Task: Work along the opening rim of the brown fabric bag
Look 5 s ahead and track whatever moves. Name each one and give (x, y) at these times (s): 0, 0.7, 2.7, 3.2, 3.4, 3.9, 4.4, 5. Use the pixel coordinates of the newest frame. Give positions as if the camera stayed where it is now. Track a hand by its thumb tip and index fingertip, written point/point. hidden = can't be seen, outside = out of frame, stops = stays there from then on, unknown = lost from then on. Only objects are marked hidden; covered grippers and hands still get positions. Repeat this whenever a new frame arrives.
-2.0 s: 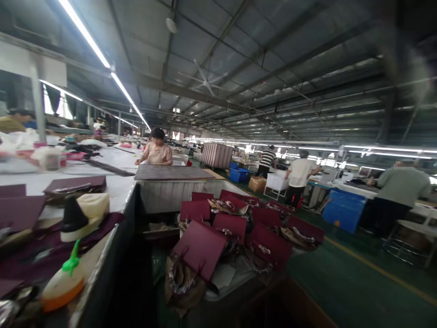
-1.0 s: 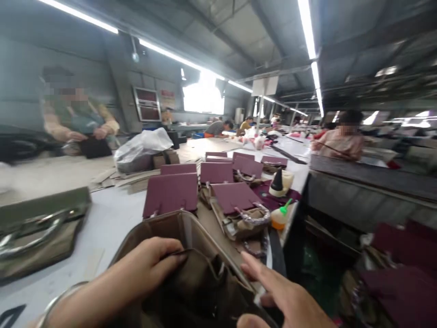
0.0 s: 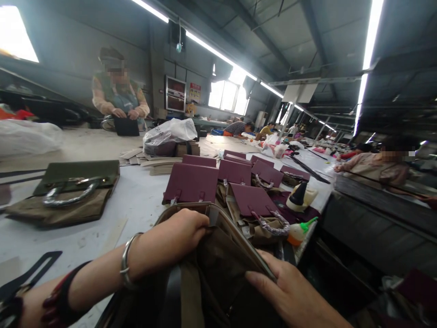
brown fabric bag: (198, 278) (207, 273) (224, 255) (222, 256) (223, 258) (208, 264) (201, 269) (205, 266)
left hand: (207, 229)/(205, 243) (220, 233)/(217, 245) (230, 263)/(231, 268) (224, 244)/(224, 256) (226, 243)/(227, 255) (225, 234)/(224, 245) (214, 232)/(206, 242) (221, 216)/(215, 228)
right hand: (248, 272)/(235, 258) (257, 277)/(250, 271) unknown

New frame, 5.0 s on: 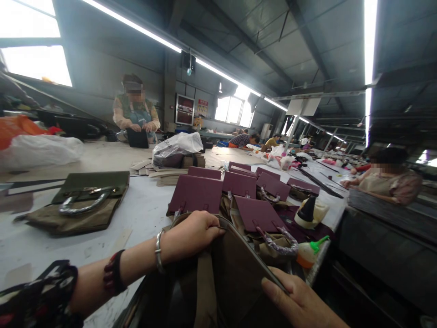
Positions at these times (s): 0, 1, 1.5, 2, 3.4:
brown fabric bag: (205, 284) (210, 285) (209, 286) (226, 258) (213, 279)
right hand: (261, 276)/(249, 284) (264, 289)/(261, 295) (262, 288)/(260, 302) (258, 294)/(256, 281) (261, 281)/(260, 279)

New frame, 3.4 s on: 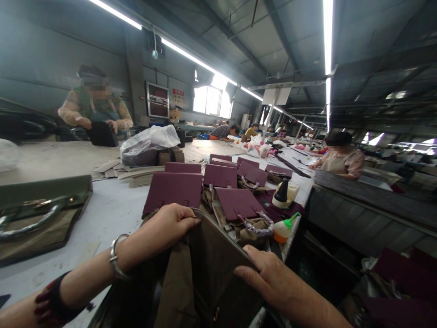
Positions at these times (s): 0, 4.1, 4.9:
brown fabric bag: (188, 278) (185, 266) (187, 270)
left hand: (200, 221)/(190, 235) (187, 214)/(195, 213) (192, 212)/(201, 204)
right hand: (236, 267)/(237, 265) (235, 254)/(232, 262) (239, 247)/(242, 262)

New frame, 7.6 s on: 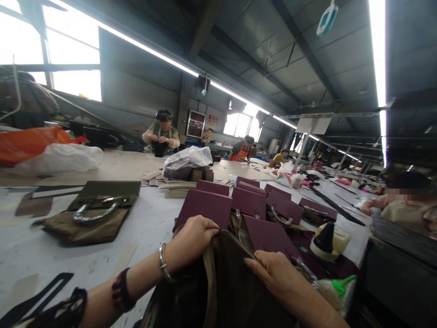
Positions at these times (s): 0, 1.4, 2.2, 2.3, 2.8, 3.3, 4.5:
brown fabric bag: (215, 287) (209, 279) (213, 282) (213, 282) (213, 281) (213, 281) (212, 275)
left hand: (219, 230)/(224, 235) (213, 232)/(219, 222) (216, 231)/(221, 232) (216, 231)/(221, 233) (216, 231)/(220, 232) (215, 230)/(220, 234) (216, 235)/(220, 239)
right hand: (248, 258)/(256, 277) (236, 252)/(244, 265) (237, 257)/(233, 263) (237, 257)/(233, 263) (237, 258)/(233, 264) (236, 258)/(232, 265) (231, 243)/(232, 255)

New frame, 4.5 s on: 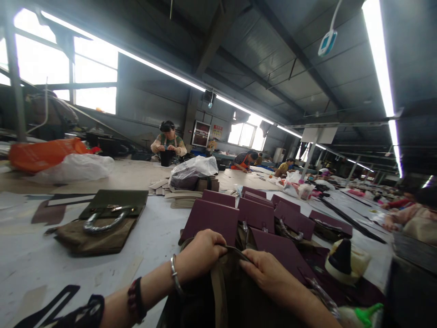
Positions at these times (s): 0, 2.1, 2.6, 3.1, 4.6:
brown fabric bag: (222, 296) hidden hidden outside outside

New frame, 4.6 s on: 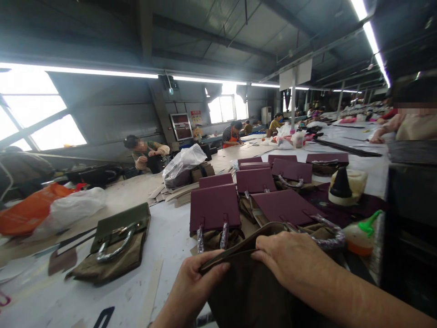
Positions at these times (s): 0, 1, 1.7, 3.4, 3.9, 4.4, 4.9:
brown fabric bag: (253, 287) (254, 280) (268, 282) (268, 276) (271, 286) (268, 286) (272, 284)
right hand: (257, 249)/(263, 259) (256, 242)/(263, 250) (276, 243)/(277, 247) (272, 232)/(271, 236) (267, 227)/(268, 229) (267, 222)/(267, 226) (270, 221)/(266, 225)

